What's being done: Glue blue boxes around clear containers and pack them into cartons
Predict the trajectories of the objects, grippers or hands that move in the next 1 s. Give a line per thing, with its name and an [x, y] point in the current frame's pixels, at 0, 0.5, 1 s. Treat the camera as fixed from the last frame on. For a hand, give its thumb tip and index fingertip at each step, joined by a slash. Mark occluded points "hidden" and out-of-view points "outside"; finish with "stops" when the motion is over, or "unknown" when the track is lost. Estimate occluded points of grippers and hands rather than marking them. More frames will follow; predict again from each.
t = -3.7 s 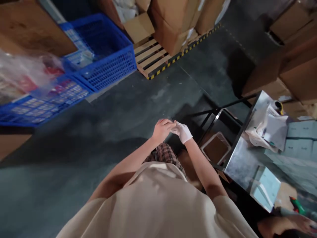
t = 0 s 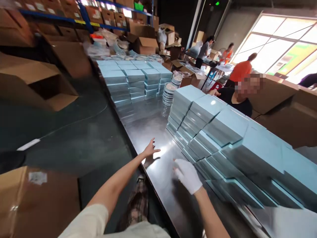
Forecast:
stack of light blue boxes: [182, 114] [186, 115] [173, 116]
left hand: [162, 150]/[154, 138] [170, 132]/[172, 124] [154, 136]/[157, 133]
right hand: [175, 167]/[173, 159] [179, 95]/[187, 91] [165, 98]/[173, 93]

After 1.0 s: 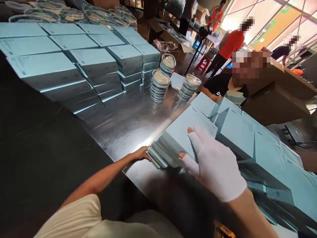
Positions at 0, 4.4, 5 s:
stack of light blue boxes: [234, 144] [234, 144] [213, 149]
right hand: [181, 151]/[188, 130] outside [243, 140]/[242, 130]

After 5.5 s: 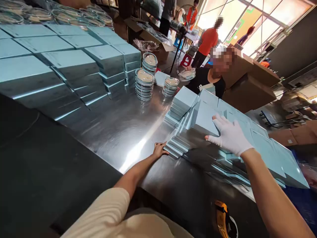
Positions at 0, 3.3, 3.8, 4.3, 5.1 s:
stack of light blue boxes: [229, 153] [229, 153] [229, 153] [229, 153] [217, 146]

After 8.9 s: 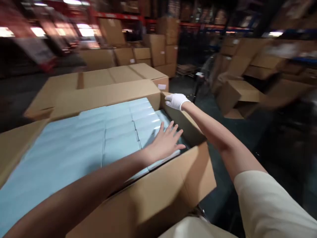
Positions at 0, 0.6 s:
left hand: [184, 145]/[181, 133] outside

